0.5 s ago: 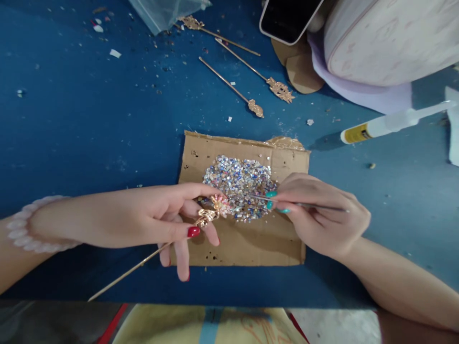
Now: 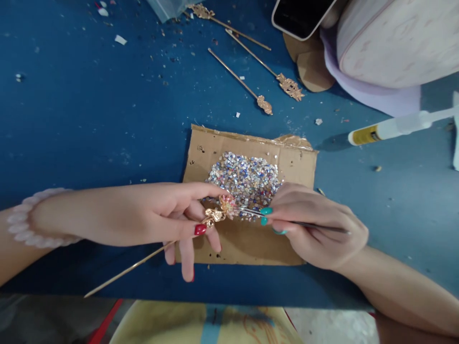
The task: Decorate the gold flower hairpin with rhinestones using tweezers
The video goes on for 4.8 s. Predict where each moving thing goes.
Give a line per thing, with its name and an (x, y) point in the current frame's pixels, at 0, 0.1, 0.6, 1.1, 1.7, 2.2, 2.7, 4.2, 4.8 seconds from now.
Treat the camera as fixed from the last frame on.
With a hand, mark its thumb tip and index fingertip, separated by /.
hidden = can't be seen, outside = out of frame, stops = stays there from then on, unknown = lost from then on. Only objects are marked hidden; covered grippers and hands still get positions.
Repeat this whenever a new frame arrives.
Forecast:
metal tweezers: (296, 222) (295, 223) (292, 223) (291, 223) (290, 226) (290, 226) (297, 211) (301, 193) (299, 193)
left hand: (210, 230)/(232, 187) (210, 233)/(232, 186) (208, 234)/(233, 187) (211, 226)/(233, 190) (209, 229)/(231, 186) (208, 229)/(232, 189) (206, 225)/(232, 193) (210, 221)/(233, 200) (213, 231)/(236, 199)
right hand: (270, 226)/(266, 223) (270, 227)/(265, 224) (263, 222)/(261, 224) (266, 224)/(261, 224) (264, 227)/(259, 222) (265, 230)/(259, 226) (276, 209)/(268, 211) (274, 188)/(272, 193) (274, 186)/(270, 191)

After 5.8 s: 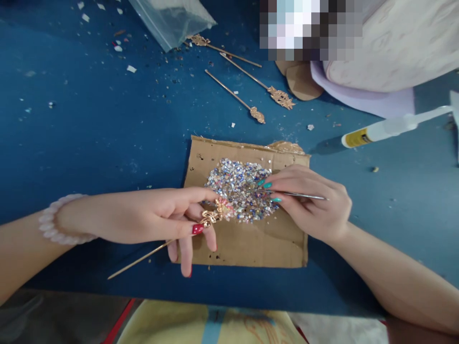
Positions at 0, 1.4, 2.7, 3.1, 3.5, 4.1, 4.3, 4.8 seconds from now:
metal tweezers: (293, 194) (289, 191) (290, 186) (290, 186) (293, 184) (296, 181) stops
left hand: (209, 230)/(234, 202) (200, 224)/(224, 207) (201, 224)/(230, 206) (204, 224)/(226, 204) (207, 225)/(225, 206) (209, 225)/(225, 209) (208, 225)/(227, 206) (207, 225)/(224, 213)
right hand: (266, 192)/(263, 193) (268, 187)/(264, 196) (272, 179)/(263, 190) (271, 179)/(262, 188) (274, 178)/(265, 186) (278, 174)/(268, 181) (279, 173)/(272, 182) (279, 177)/(269, 185)

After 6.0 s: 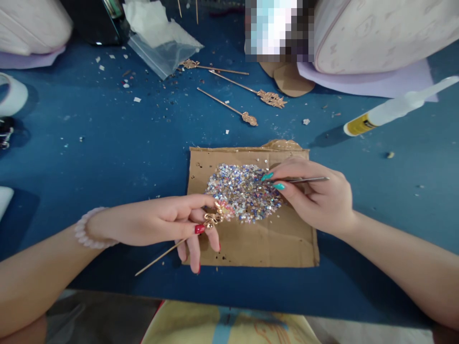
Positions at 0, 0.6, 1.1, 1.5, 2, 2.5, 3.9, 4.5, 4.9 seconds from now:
gold flower hairpin with pink petals: (210, 220) (210, 220) (211, 221) (211, 222) (211, 221) (211, 221) (224, 208) stops
metal tweezers: (294, 181) (294, 180) (294, 180) (295, 180) (297, 180) (298, 180) (269, 240) (268, 242) (265, 251)
left hand: (207, 226)/(231, 212) (209, 226)/(231, 214) (203, 231)/(228, 214) (203, 236)/(233, 212) (203, 239)/(230, 214) (206, 236)/(233, 212) (224, 238)/(250, 197) (225, 238)/(251, 196) (225, 235)/(245, 194)
right hand: (274, 177)/(268, 182) (273, 177)/(266, 184) (274, 178)/(266, 184) (274, 179)/(265, 184) (275, 179)/(265, 183) (273, 180)/(267, 182) (250, 245)/(244, 240) (249, 240)/(245, 242) (249, 249)/(244, 247)

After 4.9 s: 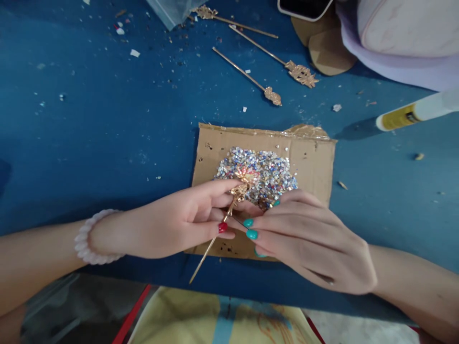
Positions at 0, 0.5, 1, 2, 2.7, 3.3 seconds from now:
metal tweezers: (281, 249) (291, 243) (290, 240) (294, 245) (290, 250) (296, 249)
left hand: (233, 227)/(258, 185) (234, 228)/(267, 189) (238, 231)/(265, 188) (232, 231)/(270, 190) (230, 230)/(268, 193) (230, 231)/(262, 196)
right hand: (262, 245)/(255, 242) (266, 238)/(259, 238) (266, 235)/(261, 236) (270, 238)/(262, 243) (270, 242)/(262, 243) (270, 246)/(265, 244)

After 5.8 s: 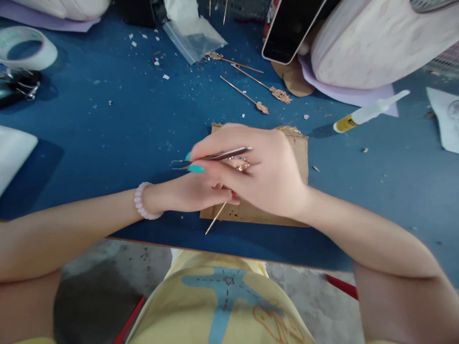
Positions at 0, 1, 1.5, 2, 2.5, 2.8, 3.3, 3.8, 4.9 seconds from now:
gold flower hairpin with pink petals: (224, 204) (239, 181) (237, 190) (235, 191) (236, 188) stops
metal tweezers: (213, 158) (303, 161) (311, 180) (315, 178) (296, 161) stops
left hand: (246, 199)/(260, 177) (232, 197)/(254, 179) (230, 202)/(254, 192) (233, 201)/(250, 196) (238, 193)/(246, 196) (237, 194)/(248, 197) (238, 194)/(247, 196) (239, 195)/(247, 197) (236, 195)/(251, 193)
right hand: (192, 159)/(188, 167) (281, 161)/(280, 160) (296, 175)/(289, 184) (295, 173)/(286, 182) (276, 158)/(269, 162) stops

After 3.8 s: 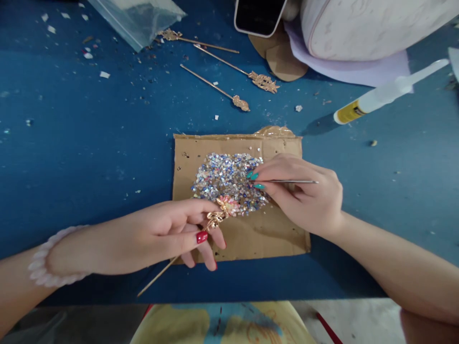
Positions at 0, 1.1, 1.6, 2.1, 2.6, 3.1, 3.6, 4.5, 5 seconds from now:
gold flower hairpin with pink petals: (213, 221) (213, 220) (213, 219) (206, 222) (200, 221) (198, 220) (198, 219) (195, 221) (195, 222)
metal tweezers: (284, 182) (284, 180) (286, 180) (290, 182) (273, 221) (271, 226) (272, 230) (270, 219) (267, 218)
left hand: (215, 231)/(228, 226) (211, 230)/(230, 226) (211, 229)/(227, 228) (202, 232)/(224, 217) (198, 230)/(219, 226) (195, 226)/(218, 220) (195, 223)/(214, 226) (190, 225)/(196, 244) (189, 232)/(191, 248)
right hand: (259, 176)/(249, 186) (258, 175)/(249, 185) (258, 174)/(251, 186) (263, 178)/(257, 193) (249, 218)/(250, 229) (252, 218)/(249, 231) (256, 219)/(250, 236) (244, 212)/(242, 224) (241, 212)/(240, 223)

